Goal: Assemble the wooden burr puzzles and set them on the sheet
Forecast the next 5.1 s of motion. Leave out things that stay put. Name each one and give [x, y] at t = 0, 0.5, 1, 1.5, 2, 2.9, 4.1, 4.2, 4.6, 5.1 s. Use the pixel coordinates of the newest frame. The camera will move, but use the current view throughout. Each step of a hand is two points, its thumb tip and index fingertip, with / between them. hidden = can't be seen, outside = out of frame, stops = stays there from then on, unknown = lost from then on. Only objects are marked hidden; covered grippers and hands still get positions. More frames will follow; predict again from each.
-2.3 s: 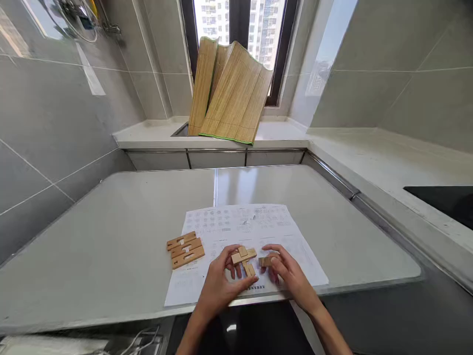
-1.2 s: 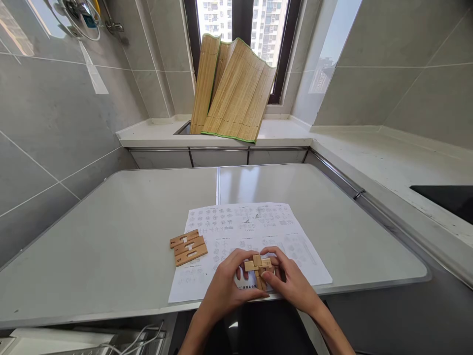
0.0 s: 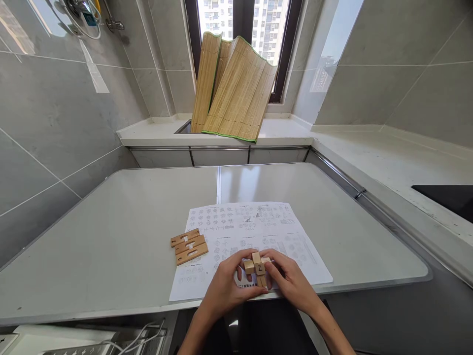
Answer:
light wooden burr puzzle: [258, 267] [257, 270] [276, 231] [283, 207] [285, 208] stops
flat brown notched wooden slat: [185, 237] [185, 237] [185, 237] [185, 237] [185, 237] [185, 237] [220, 235] [229, 236] [233, 237] [233, 245]
flat brown notched wooden slat: [190, 246] [190, 246] [190, 246] [190, 246] [190, 246] [190, 246] [229, 241] [241, 241] [246, 244] [237, 259]
flat brown wooden slat with closed slot: [192, 254] [192, 254] [192, 254] [192, 254] [192, 254] [192, 254] [227, 253] [238, 253] [244, 254] [250, 262]
left hand: [269, 294]/[258, 255] [263, 291]/[260, 257] [259, 277]/[253, 248] [257, 273]/[255, 258] [257, 272]/[256, 261] [251, 270]/[254, 262] [223, 259]/[215, 234] [237, 261]/[225, 234] [232, 239]/[225, 241] [235, 245]/[227, 248]
right hand: [264, 261]/[261, 271] [265, 261]/[270, 280] [283, 223]/[281, 234] [286, 199]/[290, 212] [290, 202]/[292, 215] [293, 243]/[292, 253] [292, 241]/[292, 253] [293, 241]/[292, 253] [257, 266]/[263, 244] [244, 271]/[253, 248]

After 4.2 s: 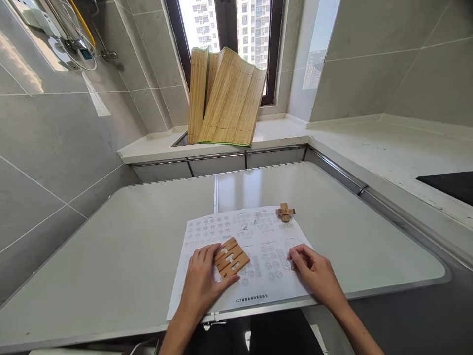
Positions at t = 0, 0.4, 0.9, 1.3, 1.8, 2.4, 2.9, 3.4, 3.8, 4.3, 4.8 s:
flat brown notched wooden slat: [225, 248] [228, 250] [229, 258] [223, 252] [228, 267] [226, 266] [227, 267] [227, 267] [227, 267] [226, 271] [226, 271]
flat brown notched wooden slat: [230, 257] [232, 262] [214, 284] stops
flat brown wooden slat with closed slot: [235, 266] [241, 267] [246, 275] [252, 261] [244, 262] [239, 266] [238, 269] [237, 268] [237, 269] [236, 275] [236, 275]
left hand: [234, 275]/[221, 246] [228, 251]/[222, 254] [231, 258]/[224, 261] [220, 253]/[221, 264] [219, 256]/[218, 279] [214, 252]/[214, 275] [217, 254]/[217, 276] stops
right hand: [289, 250]/[291, 262] [254, 279]/[259, 255] [241, 285]/[249, 260] [248, 271]/[257, 250] [241, 279]/[248, 246] [235, 292]/[241, 243] [235, 296]/[239, 245] [235, 296]/[237, 245] [232, 297]/[237, 246] [231, 302]/[237, 251] [231, 304]/[235, 252]

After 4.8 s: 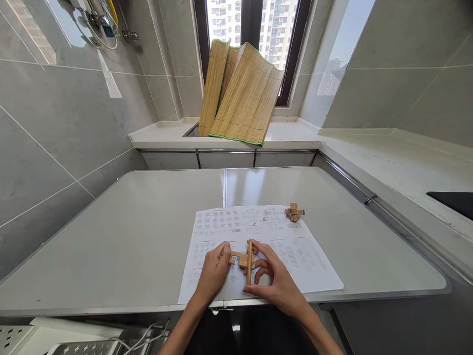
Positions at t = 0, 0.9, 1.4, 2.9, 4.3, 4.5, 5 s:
flat brown notched wooden slat: [239, 258] [243, 261] [246, 264] [242, 250] [226, 235] [225, 235] [229, 239]
flat brown notched wooden slat: [246, 265] [246, 265] [246, 265] [242, 264] [266, 244] [264, 243] [258, 245]
flat brown wooden slat with closed slot: [250, 262] [247, 266] [247, 266] [241, 251] [228, 232] [225, 232] [231, 235]
left hand: [231, 243]/[227, 262] [231, 244]/[230, 264] [233, 246]/[230, 266] [230, 240]/[228, 258] [224, 239]/[224, 247] [224, 238]/[224, 246] [229, 240]/[235, 246]
right hand: [245, 289]/[249, 242] [240, 291]/[249, 245] [241, 289]/[248, 245] [249, 266]/[256, 242] [263, 254]/[268, 238] [265, 252]/[270, 234] [263, 252]/[260, 248]

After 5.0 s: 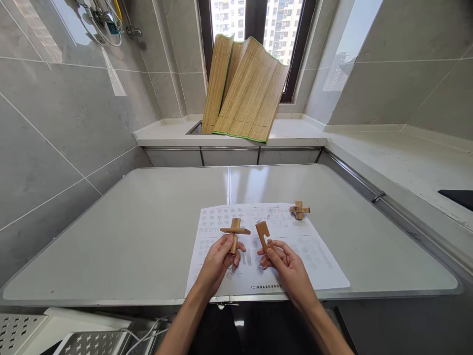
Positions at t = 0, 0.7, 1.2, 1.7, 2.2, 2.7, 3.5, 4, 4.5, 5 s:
flat brown notched wooden slat: [234, 235] [246, 246] [250, 250] [254, 249] [256, 251] [257, 246] [256, 244] [275, 215] [279, 202] [282, 203]
flat brown notched wooden slat: [265, 240] [263, 247] [258, 248] [255, 248] [255, 249] [258, 243] [255, 243] [276, 215] [279, 203] [282, 203]
flat brown wooden slat with closed slot: [236, 231] [246, 240] [249, 244] [255, 248] [257, 251] [260, 244] [258, 241] [274, 215] [279, 203] [282, 203]
left hand: [234, 235]/[240, 241] [245, 244]/[249, 255] [247, 248]/[251, 262] [254, 260]/[255, 268] [253, 262]/[256, 273] [252, 252]/[252, 262] [247, 245]/[252, 265] [247, 245]/[250, 257] stops
right hand: [268, 248]/[265, 244] [269, 251]/[264, 248] [267, 252]/[261, 248] [265, 252]/[262, 250] [264, 255]/[262, 252] [266, 250]/[263, 248] [265, 251]/[263, 251] [279, 214]/[278, 217] [278, 198]/[277, 203] [278, 224]/[281, 217]

